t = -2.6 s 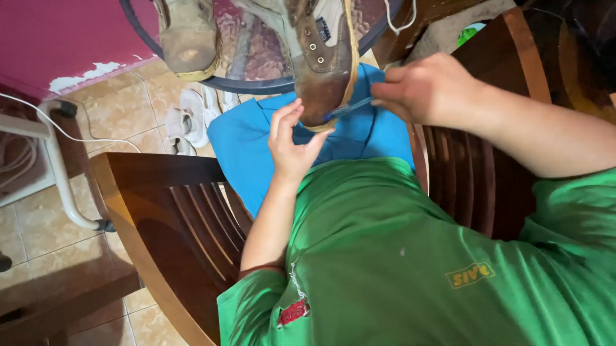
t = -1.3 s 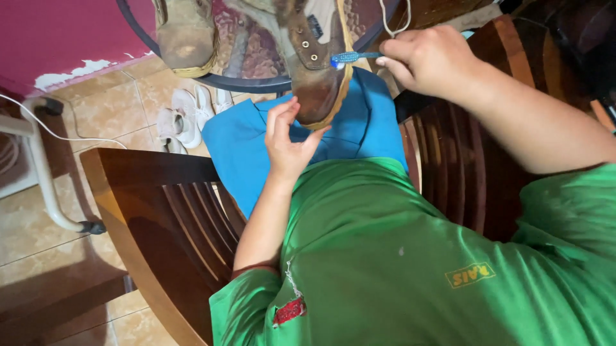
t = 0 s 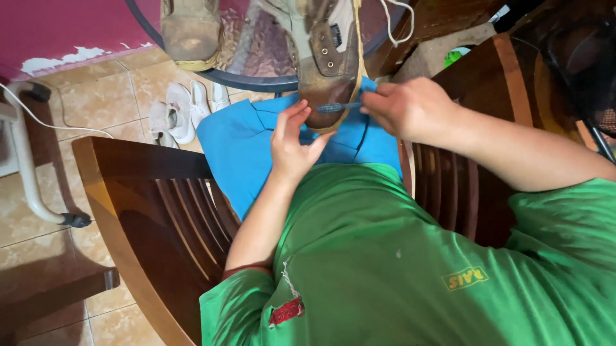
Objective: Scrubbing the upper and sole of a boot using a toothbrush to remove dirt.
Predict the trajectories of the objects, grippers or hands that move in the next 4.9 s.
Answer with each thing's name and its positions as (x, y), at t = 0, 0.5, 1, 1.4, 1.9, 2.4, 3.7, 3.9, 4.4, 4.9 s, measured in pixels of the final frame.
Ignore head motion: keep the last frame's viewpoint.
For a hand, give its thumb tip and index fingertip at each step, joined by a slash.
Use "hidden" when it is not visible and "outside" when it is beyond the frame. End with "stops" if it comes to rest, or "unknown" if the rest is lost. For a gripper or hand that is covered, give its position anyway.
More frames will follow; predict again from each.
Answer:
brown leather boot: (326, 53) (323, 50) (325, 51) (330, 53) (330, 53) (322, 48) (317, 44) (324, 46) (325, 45) (328, 49)
blue toothbrush: (350, 105) (353, 105) (365, 72) (364, 78) (352, 105) (346, 123) (353, 102) (371, 47) (359, 89) (370, 42)
left hand: (335, 133)/(308, 109) (334, 132)/(303, 110) (334, 128)/(307, 110) (336, 128)/(316, 112) (336, 129)/(314, 112) (314, 129)/(303, 104) (326, 128)/(298, 105) stops
right hand: (363, 110)/(379, 108) (363, 109)/(373, 113) (384, 78)/(385, 73) (379, 84)/(380, 82) (369, 109)/(369, 104) (358, 122)/(361, 115) (365, 102)/(362, 91) (381, 52)/(386, 51) (373, 90)/(366, 92) (383, 47)/(396, 44)

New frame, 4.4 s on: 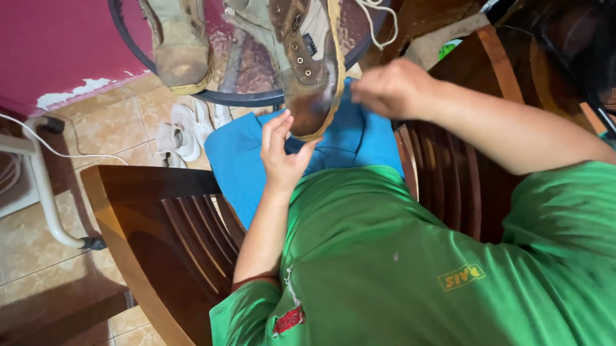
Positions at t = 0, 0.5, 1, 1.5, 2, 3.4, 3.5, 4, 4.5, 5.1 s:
brown leather boot: (307, 58) (311, 61) (310, 61) (309, 60) (301, 58) (299, 60) (295, 61) (296, 59) (303, 64) (311, 64)
blue toothbrush: (346, 96) (352, 50) (353, 66) (354, 64) (356, 52) (335, 110) (320, 127) (320, 127) (345, 106) (338, 112)
right hand: (360, 96)/(353, 98) (365, 53)/(378, 49) (365, 68)/(377, 74) (364, 68)/(368, 65) (367, 58)/(367, 53) (348, 109)/(350, 104) (337, 120)/(337, 114) (333, 120)/(346, 115) (354, 103)/(354, 106) (351, 116)/(363, 111)

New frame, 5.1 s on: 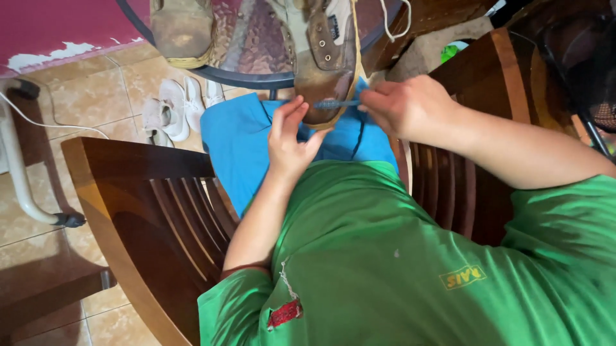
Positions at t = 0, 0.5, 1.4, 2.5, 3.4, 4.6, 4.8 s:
blue toothbrush: (348, 103) (351, 89) (362, 73) (350, 101) (352, 95) (331, 124) (356, 97)
left hand: (330, 128)/(305, 105) (330, 129)/(301, 104) (335, 131)/(314, 107) (331, 132)/(314, 110) (331, 128)/(302, 103) (316, 121)/(294, 101) (323, 124)/(293, 101)
right hand: (362, 108)/(374, 105) (366, 90)/(376, 97) (377, 80)/(395, 79) (364, 107)/(371, 102) (368, 93)/(376, 94) (345, 112)/(353, 108) (367, 88)/(376, 87)

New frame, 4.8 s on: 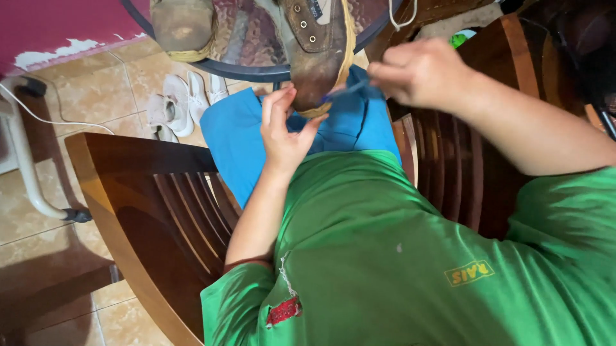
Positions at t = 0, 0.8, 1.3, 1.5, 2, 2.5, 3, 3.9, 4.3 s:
brown leather boot: (314, 39) (322, 39) (320, 40) (322, 40) (325, 42) (326, 44) (328, 44) (332, 44) (317, 39)
blue toothbrush: (358, 87) (364, 68) (346, 100) (362, 60) (347, 99) (365, 57) (353, 90) (365, 64) (339, 113)
left hand: (325, 116)/(294, 92) (331, 119)/(301, 94) (329, 119)/(300, 95) (331, 118)/(302, 94) (333, 117)/(308, 100) (334, 120)/(311, 97) (334, 121)/(315, 99) (337, 121)/(320, 100) (321, 113)/(296, 92)
right hand: (370, 78)/(379, 76) (380, 70)/(380, 69) (361, 99)/(370, 94) (379, 61)/(385, 61) (366, 101)/(369, 97) (382, 61)/(392, 58) (365, 96)/(380, 98) (379, 68)/(398, 69) (362, 113)/(361, 109)

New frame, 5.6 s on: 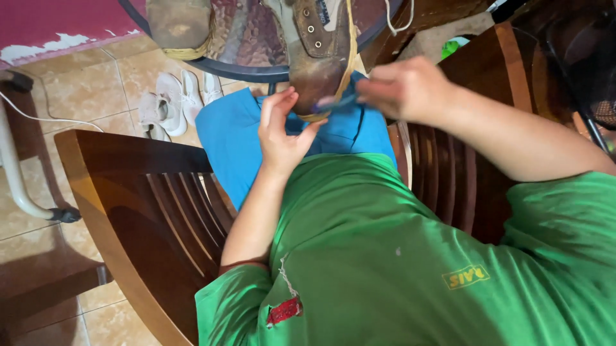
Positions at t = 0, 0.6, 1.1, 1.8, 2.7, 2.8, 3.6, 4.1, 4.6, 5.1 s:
blue toothbrush: (348, 100) (335, 106) (337, 112) (369, 59) (355, 94) (356, 95) (364, 57) (371, 54) (369, 57) (361, 55)
left hand: (324, 120)/(295, 95) (326, 116)/(296, 96) (328, 117)/(302, 97) (332, 120)/(307, 97) (326, 120)/(297, 95) (326, 120)/(297, 95) (326, 120)/(297, 94) (328, 119)/(300, 93) (325, 118)/(295, 95) (320, 117)/(288, 96)
right hand: (359, 97)/(364, 90) (349, 101)/(348, 95) (352, 108)/(355, 106) (386, 63)/(392, 60) (368, 86)/(370, 82) (369, 87)/(371, 84) (378, 58)/(381, 53) (382, 59)/(385, 54) (382, 58)/(383, 52) (375, 56)/(373, 60)

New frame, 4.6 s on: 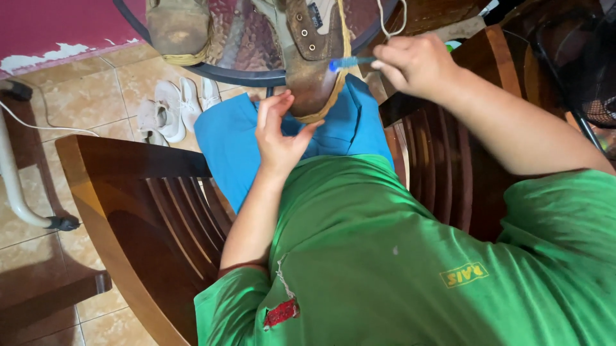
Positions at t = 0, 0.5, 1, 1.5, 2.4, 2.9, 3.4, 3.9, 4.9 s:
blue toothbrush: (363, 61) (354, 59) (351, 75) (354, 64) (352, 83) (356, 65) (349, 89) (335, 105) (333, 112)
left hand: (321, 120)/(290, 98) (316, 119)/(284, 100) (316, 120)/(284, 99) (318, 121)/(286, 99) (322, 125)/(294, 101) (324, 125)/(302, 102) (325, 126)/(306, 104) (319, 120)/(292, 100) (313, 119)/(285, 99)
right hand: (375, 62)/(377, 55) (368, 60)/(367, 63) (365, 73)/(370, 69) (368, 63)/(372, 69) (368, 84)/(381, 88) (371, 68)/(382, 72) (361, 96)/(378, 97) (353, 105)/(359, 105) (344, 111)/(355, 108)

